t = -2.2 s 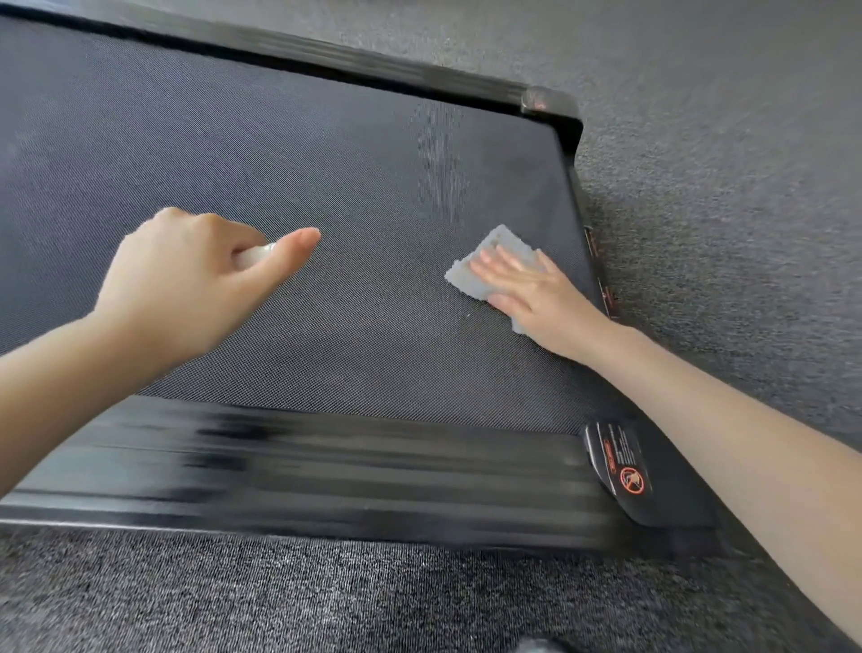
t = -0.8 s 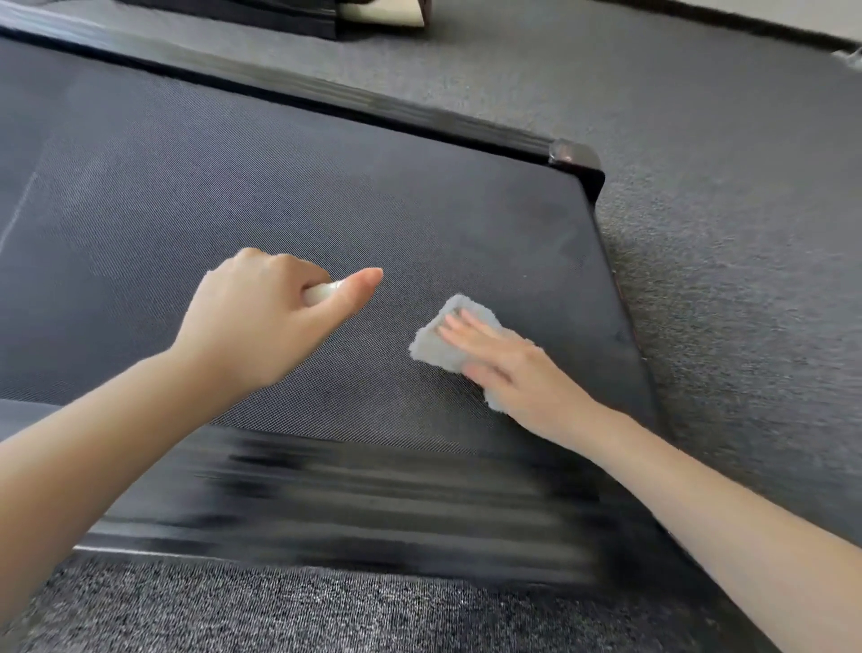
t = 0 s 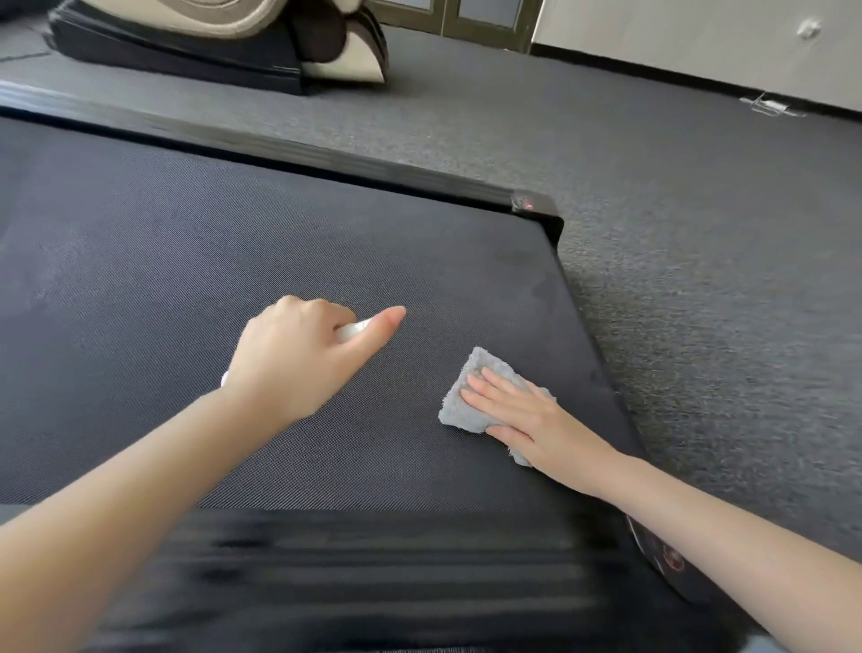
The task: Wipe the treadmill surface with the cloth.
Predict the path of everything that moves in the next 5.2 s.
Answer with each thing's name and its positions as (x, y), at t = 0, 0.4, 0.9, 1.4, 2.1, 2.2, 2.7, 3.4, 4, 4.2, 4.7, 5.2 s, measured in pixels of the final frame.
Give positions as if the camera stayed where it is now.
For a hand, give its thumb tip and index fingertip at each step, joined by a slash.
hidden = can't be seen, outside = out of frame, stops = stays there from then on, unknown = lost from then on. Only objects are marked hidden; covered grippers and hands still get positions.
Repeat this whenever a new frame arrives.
grey cleaning cloth: (483, 397) (513, 364) (523, 300) (527, 303) (528, 310) (527, 328) (528, 327) (567, 457) (515, 343) (503, 446) (557, 377) (557, 304)
white and blue spray bottle: (310, 349) (411, 359) (501, 394) (548, 442) (565, 428) (547, 420) (450, 467) (463, 445) (498, 437) (511, 422) (516, 344) (521, 249)
left hand: (399, 314)/(313, 350) (487, 326)/(402, 364) (544, 341)/(497, 388) (589, 405)/(555, 445) (641, 385)/(559, 425) (614, 373)/(539, 419) (506, 383)/(443, 460) (516, 363)/(452, 442) (564, 363)/(491, 430) (581, 356)/(504, 417) (594, 294)/(507, 345) (575, 210)/(533, 250)
right hand: (488, 424)/(465, 383) (518, 383)/(494, 350) (522, 317)/(501, 294) (525, 316)/(506, 293) (527, 327)/(505, 305) (526, 348)/(503, 323) (535, 348)/(514, 322) (597, 485)/(558, 474) (514, 367)/(490, 340) (524, 475)/(484, 457) (567, 396)/(536, 372) (559, 320)/(537, 297)

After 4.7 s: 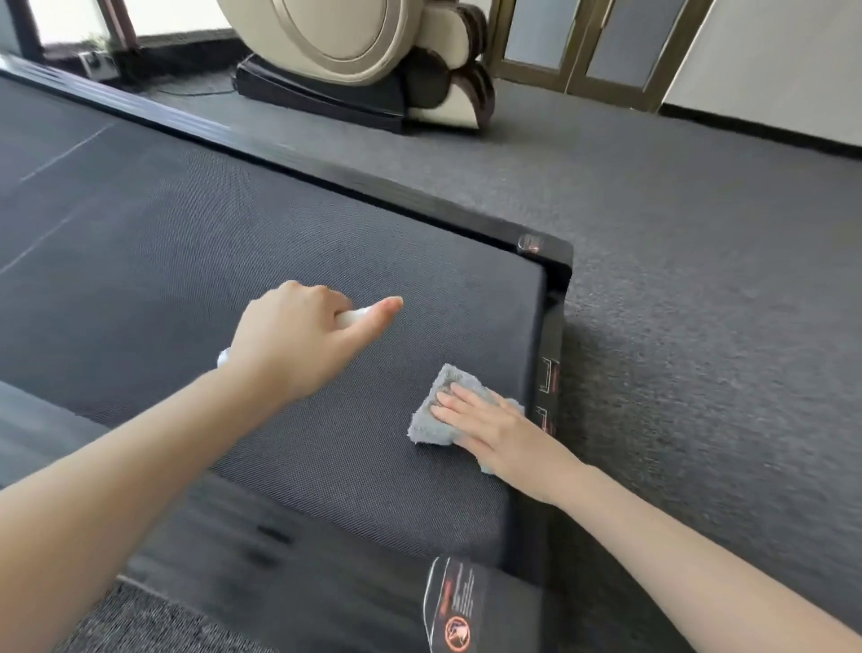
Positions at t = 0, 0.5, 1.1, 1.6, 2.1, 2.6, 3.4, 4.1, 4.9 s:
grey cleaning cloth: (453, 411) (500, 343) (499, 337) (505, 327) (517, 264) (485, 280) (477, 356) (488, 262) (480, 309)
white and blue spray bottle: (302, 334) (434, 272) (477, 248) (441, 231) (368, 247) (360, 243) (346, 247) (303, 286) (291, 331)
left hand: (396, 306)/(317, 340) (507, 245)/(452, 276) (537, 223)/(501, 247) (494, 199)/(460, 228) (420, 227)/(360, 260) (422, 220)/(352, 255) (412, 224)/(337, 266) (370, 252)/(295, 302) (362, 298)/(281, 345)
right hand: (454, 432)/(434, 400) (496, 359)/(481, 332) (494, 352)/(479, 324) (501, 340)/(484, 312) (507, 265)/(505, 251) (482, 289)/(470, 269) (481, 372)/(453, 357) (478, 272)/(470, 252) (480, 323)/(463, 297)

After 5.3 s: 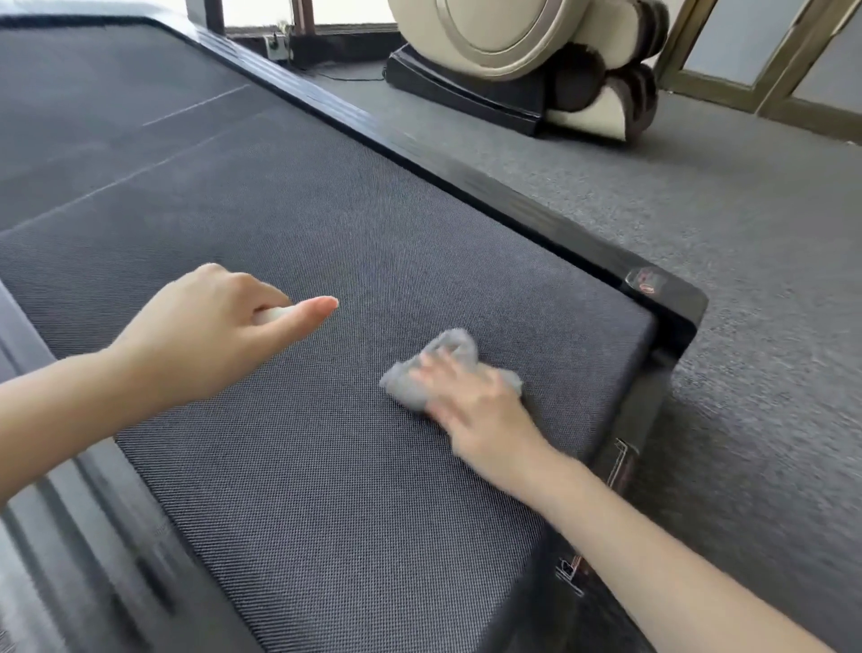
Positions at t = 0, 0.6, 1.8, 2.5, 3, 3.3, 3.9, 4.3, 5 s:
grey cleaning cloth: (439, 374) (526, 299) (344, 262) (476, 349) (377, 465) (404, 614) (525, 454) (515, 440) (395, 405)
white and blue spray bottle: (236, 324) (188, 338) (74, 337) (89, 430) (106, 455) (127, 507) (208, 508) (213, 427) (190, 428)
left hand: (332, 304)/(238, 338) (293, 311)/(196, 349) (195, 298)/(87, 343) (218, 394)/(104, 423) (237, 422)/(125, 452) (267, 485)/(147, 493) (343, 482)/(241, 506) (330, 379)/(249, 421) (308, 392)/(209, 427)
right hand: (437, 398)/(408, 384) (510, 298)/(507, 282) (325, 271)/(319, 249) (475, 372)/(455, 333) (371, 509)/(345, 472) outside/(361, 630) (521, 473)/(501, 431) (509, 453)/(494, 414) (380, 435)/(360, 392)

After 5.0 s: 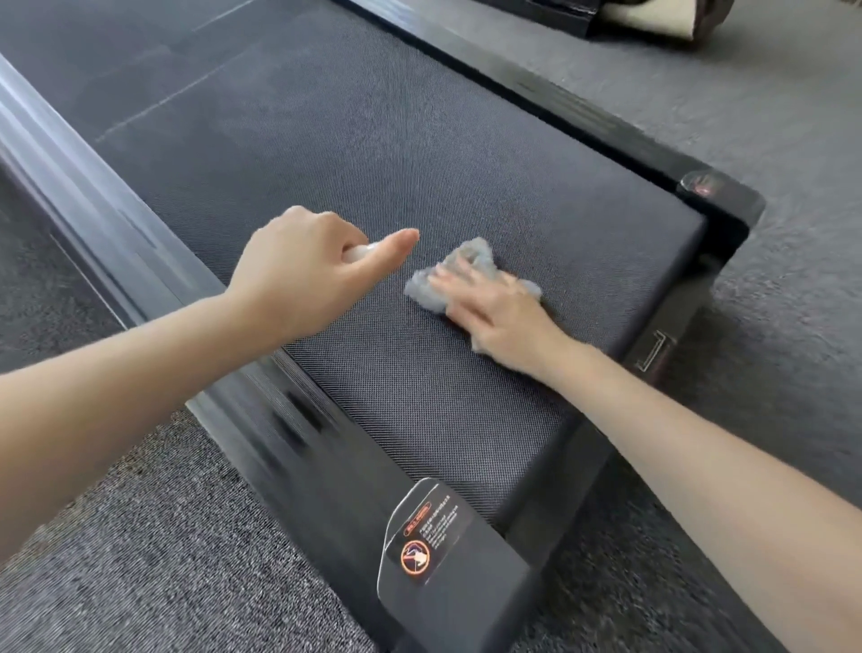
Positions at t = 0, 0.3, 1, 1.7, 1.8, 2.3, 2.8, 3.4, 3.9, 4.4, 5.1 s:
grey cleaning cloth: (461, 283) (483, 427) (428, 308) (614, 366) (606, 349) (523, 340) (430, 404) (514, 380) (510, 461) (438, 345) (608, 245)
white and blue spray bottle: (318, 267) (316, 294) (314, 291) (303, 352) (317, 375) (323, 368) (307, 352) (328, 339) (337, 334) (351, 316) (361, 298)
left hand: (413, 234)/(323, 276) (421, 270)/(321, 292) (417, 266)/(318, 298) (420, 349)/(314, 355) (435, 389)/(334, 381) (437, 361)/(343, 374) (417, 340)/(317, 358) (436, 328)/(334, 342) (448, 319)/(344, 336) (456, 298)/(361, 319) (455, 279)/(360, 298)
right hand: (448, 307)/(428, 272) (488, 467)/(452, 432) (418, 337)/(397, 310) (634, 382)/(617, 343) (622, 362)/(609, 324) (530, 356)/(513, 321) (430, 443)/(401, 415) (522, 416)/(495, 379) (512, 505)/(480, 478) (450, 375)/(425, 343) (576, 249)/(594, 219)

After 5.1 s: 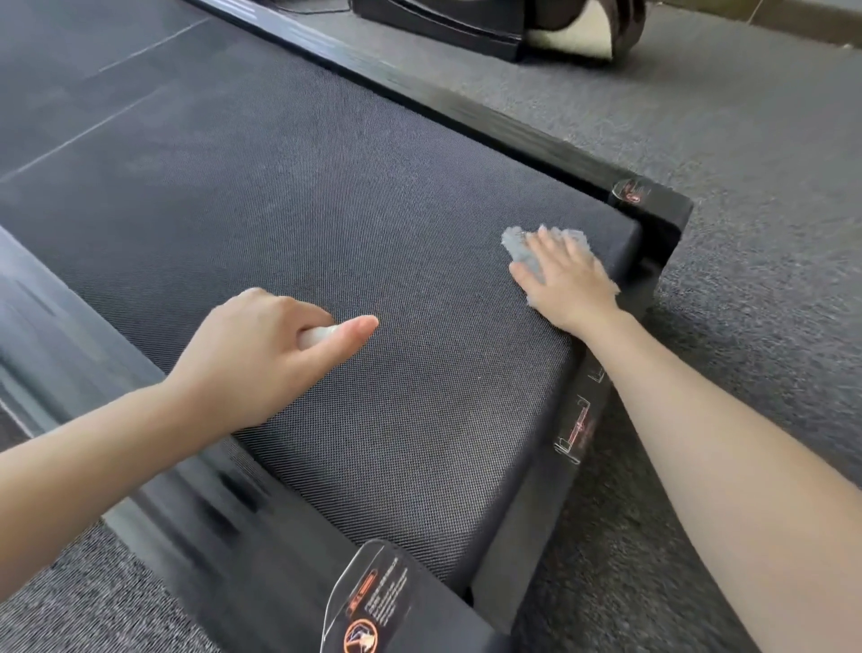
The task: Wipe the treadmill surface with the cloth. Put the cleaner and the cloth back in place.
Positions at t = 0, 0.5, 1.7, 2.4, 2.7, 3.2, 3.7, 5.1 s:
grey cleaning cloth: (550, 259) (456, 435) (468, 426) (435, 110) outside hidden hidden hidden
white and blue spray bottle: (272, 349) (249, 364) (262, 333) (273, 81) outside hidden hidden hidden
left hand: (374, 318)/(276, 347) (356, 334)/(252, 363) (361, 295)/(300, 342) (338, 70)/(300, 58) outside unknown
right hand: (519, 265)/(533, 233) (449, 489)/(419, 432) (454, 361)/(474, 360) (422, 31)/(453, 11) outside unknown

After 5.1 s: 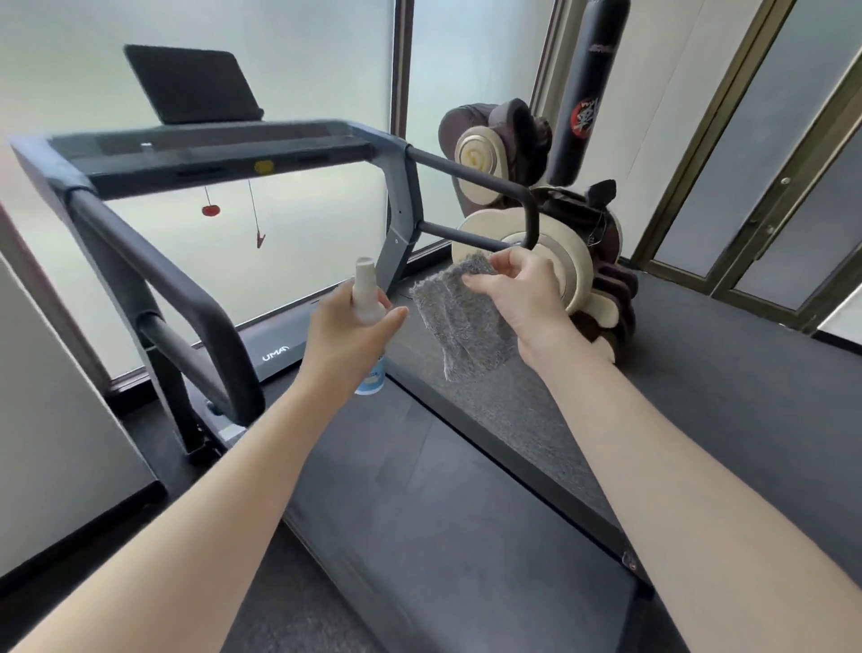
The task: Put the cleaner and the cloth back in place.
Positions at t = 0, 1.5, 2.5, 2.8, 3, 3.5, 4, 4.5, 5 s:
grey cleaning cloth: (466, 318) (237, 193) (218, 144) (216, 142) (219, 141) (213, 137) (210, 131) (214, 115) (225, 123)
white and blue spray bottle: (368, 327) (162, 163) (167, 126) (170, 119) (174, 113) (177, 122) (178, 122) (147, 103) (147, 103)
left hand: (401, 310)/(385, 312) (184, 153)/(169, 152) (183, 119)/(169, 114) (185, 113)/(172, 110) (189, 107)/(176, 105) (191, 115)/(182, 110) (190, 118)/(182, 103) (175, 78)/(182, 83) (210, 94)/(204, 120)
right hand: (461, 272)/(478, 266) (228, 162)/(246, 159) (214, 122)/(225, 120) (214, 120)/(225, 119) (218, 121)/(228, 119) (214, 119)/(219, 114) (206, 109)/(219, 111) (216, 90)/(222, 88) (242, 97)/(255, 109)

